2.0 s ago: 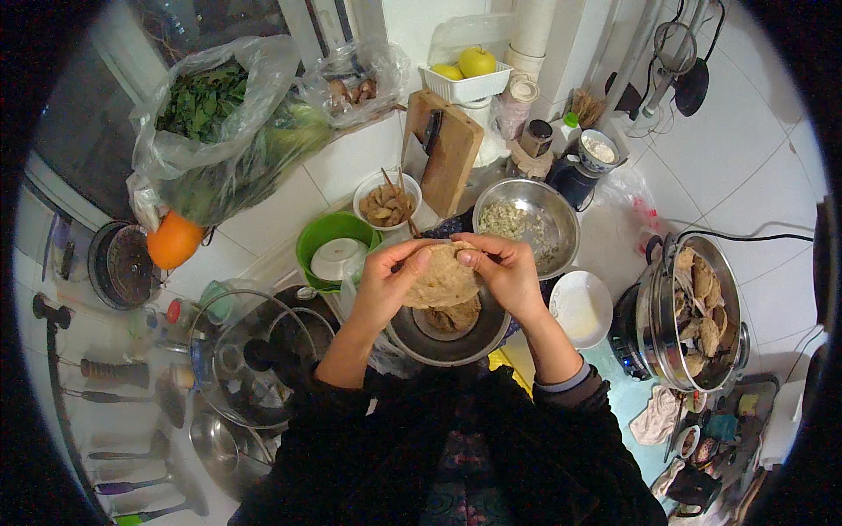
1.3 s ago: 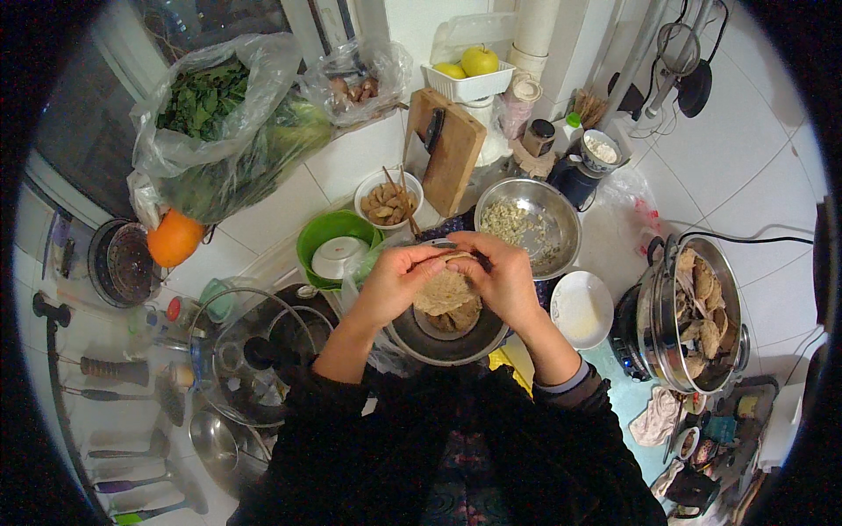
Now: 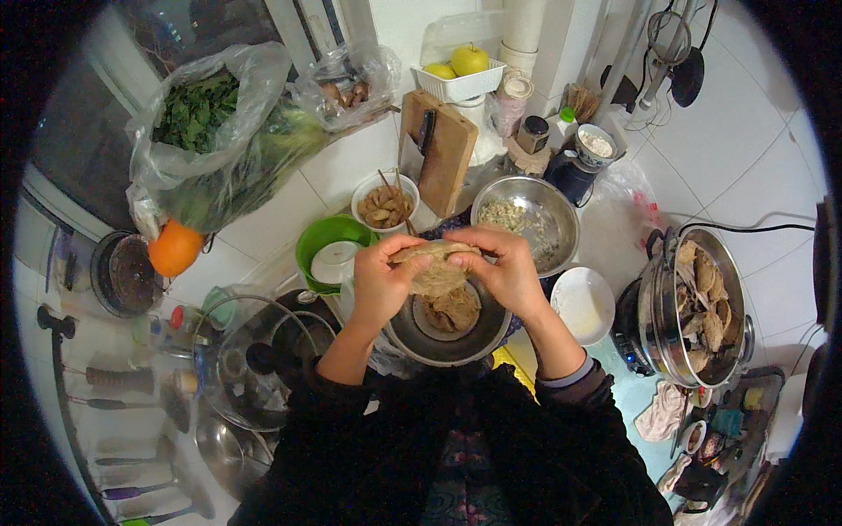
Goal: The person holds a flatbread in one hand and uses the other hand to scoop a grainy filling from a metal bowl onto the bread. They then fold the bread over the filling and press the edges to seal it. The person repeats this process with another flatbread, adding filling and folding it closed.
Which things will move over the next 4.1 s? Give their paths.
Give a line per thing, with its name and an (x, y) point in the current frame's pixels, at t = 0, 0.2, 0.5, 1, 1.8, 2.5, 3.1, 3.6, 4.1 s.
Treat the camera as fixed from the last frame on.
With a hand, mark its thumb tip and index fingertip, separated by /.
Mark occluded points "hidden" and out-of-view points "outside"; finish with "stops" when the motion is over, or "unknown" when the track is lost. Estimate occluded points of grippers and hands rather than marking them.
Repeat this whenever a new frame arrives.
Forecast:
left hand: (431, 262)/(427, 247) (437, 263)/(435, 247) (425, 254)/(426, 244) (442, 267)/(442, 235) (435, 263)/(429, 244) (442, 268)/(436, 246) (440, 257)/(437, 244) (440, 260)/(435, 245) (446, 262)/(433, 249)

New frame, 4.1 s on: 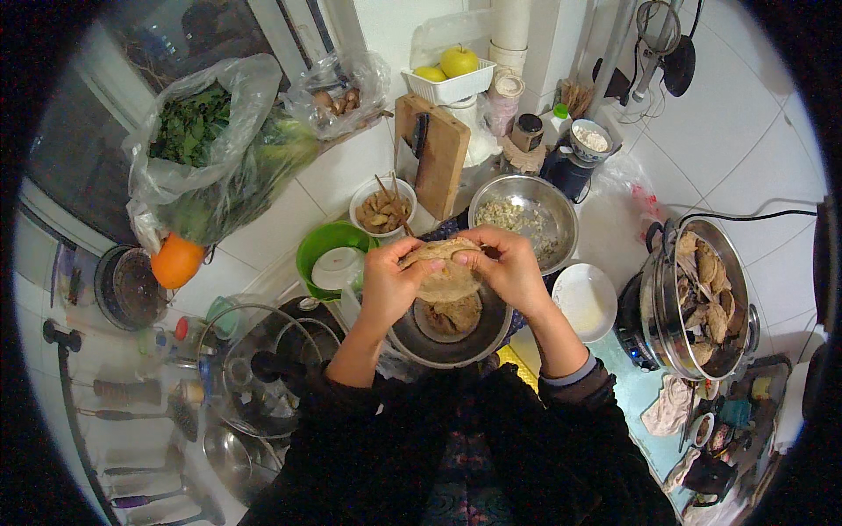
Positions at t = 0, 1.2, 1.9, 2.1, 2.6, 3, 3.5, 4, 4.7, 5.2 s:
left hand: (441, 264)/(429, 252) (437, 266)/(435, 248) (439, 257)/(437, 244) (437, 261)/(434, 248) (433, 259)/(438, 230) (426, 255)/(426, 237) (434, 263)/(430, 244) (429, 260)/(426, 248) (425, 258)/(421, 246) (427, 266)/(425, 248)

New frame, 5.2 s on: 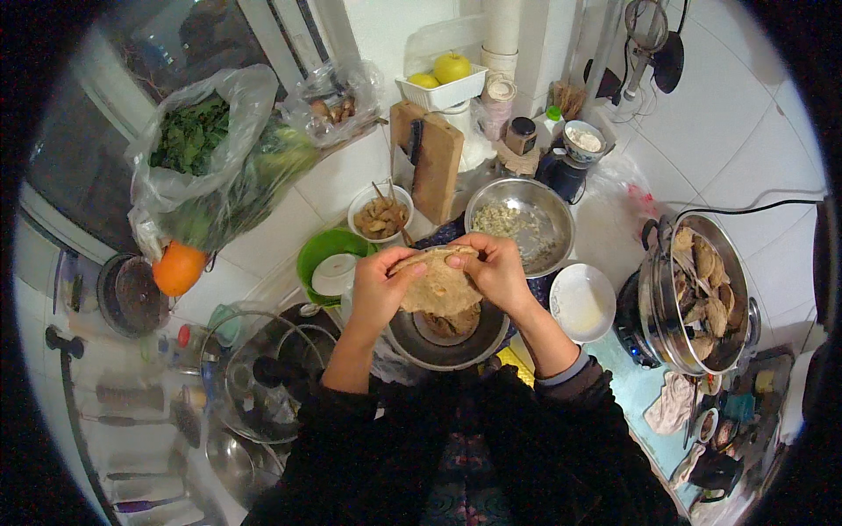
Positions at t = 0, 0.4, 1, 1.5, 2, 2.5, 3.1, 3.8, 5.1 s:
round tan dough flatbread: (438, 280) (441, 275) (437, 275) (433, 279) (437, 282) (439, 278) (434, 269) (423, 280) (418, 249)
left hand: (423, 269)/(421, 252) (429, 260)/(427, 247) (430, 265)/(426, 252) (422, 266)/(425, 248) (426, 264)/(427, 250) (429, 266)/(423, 254) (401, 264)/(411, 244) (402, 230)/(456, 209) (401, 247)/(407, 227)
right hand: (448, 260)/(447, 251) (452, 251)/(450, 246) (452, 257)/(451, 252) (442, 266)/(440, 250) (445, 263)/(440, 241) (451, 252)/(449, 248) (455, 244)/(449, 243) (404, 304)/(402, 231) (442, 247)/(441, 234)

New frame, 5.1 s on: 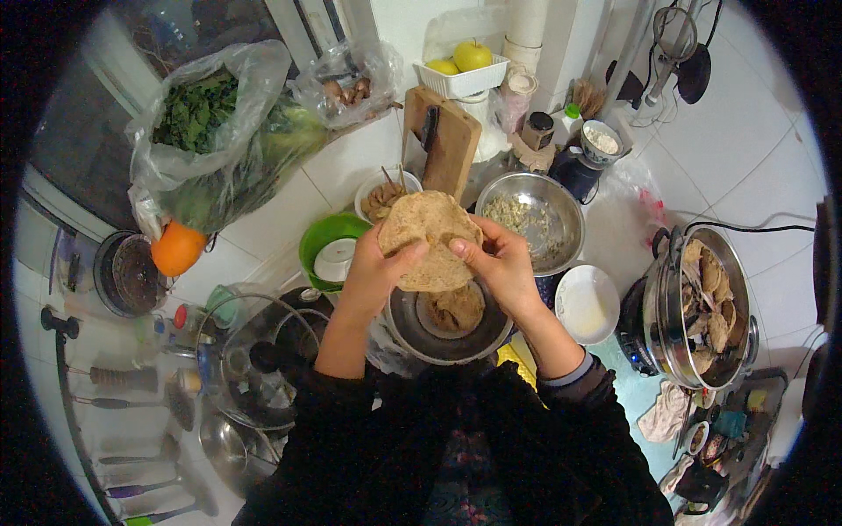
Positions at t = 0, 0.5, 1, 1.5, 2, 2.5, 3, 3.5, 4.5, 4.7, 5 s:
round tan dough flatbread: (430, 242) (431, 253) (446, 264) (442, 261) (446, 268) (448, 270) (447, 267) (443, 266) (447, 274) (443, 264) (440, 269)
left hand: (414, 239)/(420, 218) (413, 246)/(418, 231) (440, 265)/(441, 246) (426, 242)/(426, 235) (442, 244)/(447, 228) (447, 251)/(448, 231) (437, 258)/(441, 243) (435, 262)/(436, 241) (433, 255)/(430, 246) (434, 252)/(435, 242) (426, 251)/(424, 240)
right hand: (455, 242)/(455, 228) (458, 239)/(456, 235) (465, 236)/(463, 233) (459, 242)/(457, 228) (458, 255)/(458, 238) (464, 244)/(463, 236) (464, 245)/(463, 240) (464, 246)/(462, 239) (453, 258)/(453, 251) (456, 262)/(458, 256) (454, 262)/(454, 251)

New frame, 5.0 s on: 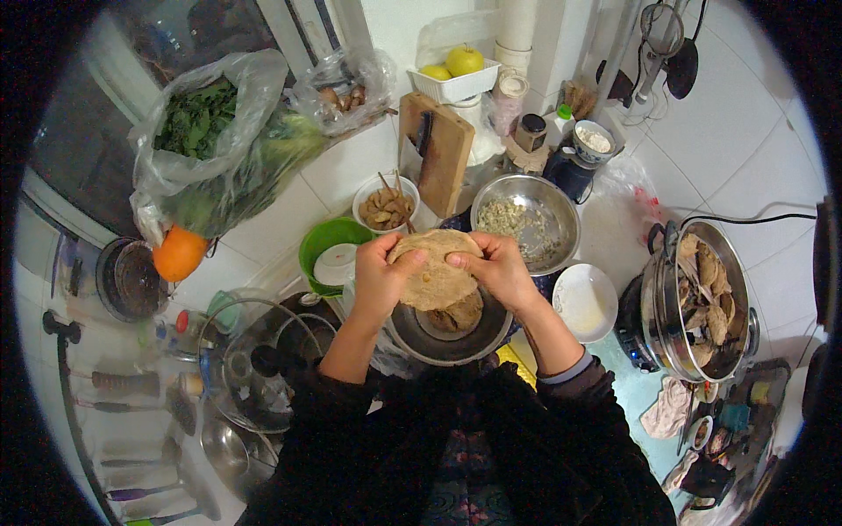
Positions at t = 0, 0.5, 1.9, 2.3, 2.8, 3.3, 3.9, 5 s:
round tan dough flatbread: (435, 268) (435, 268) (447, 277) (443, 262) (435, 265) (438, 264) (440, 298) (450, 260)
metal spoon: hidden hidden hidden hidden hidden hidden (531, 247) (544, 232)
left hand: (422, 251)/(420, 241) (423, 251)/(418, 245) (427, 249)/(429, 235) (427, 257)/(433, 243) (386, 259)/(406, 245) (401, 228)/(448, 208) (417, 269)/(466, 259) (414, 248)/(441, 240)
right hand: (449, 261)/(449, 250) (447, 263)/(443, 249) (449, 252)/(446, 243) (458, 247)/(457, 244) (460, 239)/(455, 237) (465, 245)/(471, 213) (419, 319)/(420, 259) (553, 256)/(553, 248)

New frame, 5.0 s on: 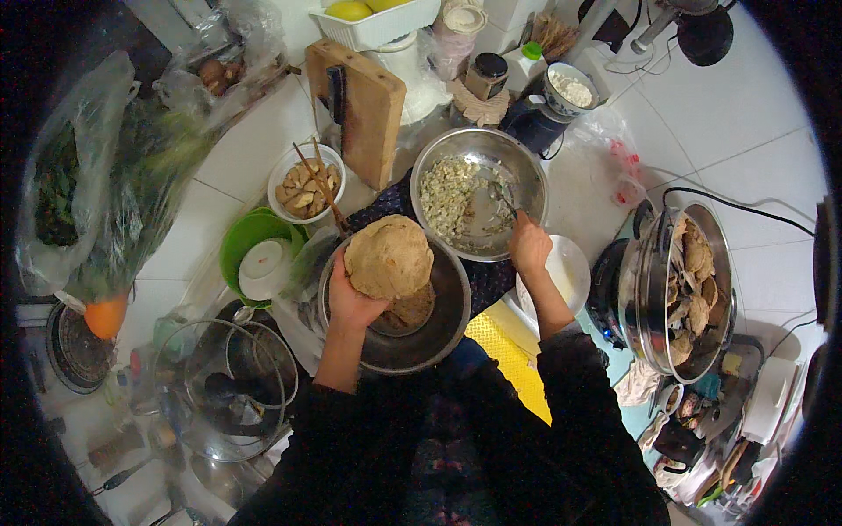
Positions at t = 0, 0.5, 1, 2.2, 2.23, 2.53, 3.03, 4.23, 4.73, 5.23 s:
round tan dough flatbread: (388, 258) (399, 244) (409, 230) (424, 298) (425, 299) (415, 320) (421, 342) (435, 309) (393, 302) (404, 287)
metal spoon: (504, 200) (480, 222) (476, 231) hidden hidden hidden hidden hidden hidden hidden
left hand: (342, 249)/(375, 233) (392, 255)/(388, 228) (405, 264)/(400, 216) (414, 324)/(406, 264) (416, 327)/(410, 269) (410, 327)/(410, 285) (414, 350)/(415, 310) (415, 324)/(412, 276) (280, 301)/(372, 252) (374, 267)/(394, 248)
right hand: (515, 227)/(515, 216) (486, 234)/(486, 223) (443, 258)/(436, 260) (470, 310)/(457, 300) (471, 306)/(459, 298) (472, 331)/(455, 314) (453, 348)/(450, 290) (486, 295)/(471, 293) (441, 285)/(425, 279) (439, 271)/(435, 247)

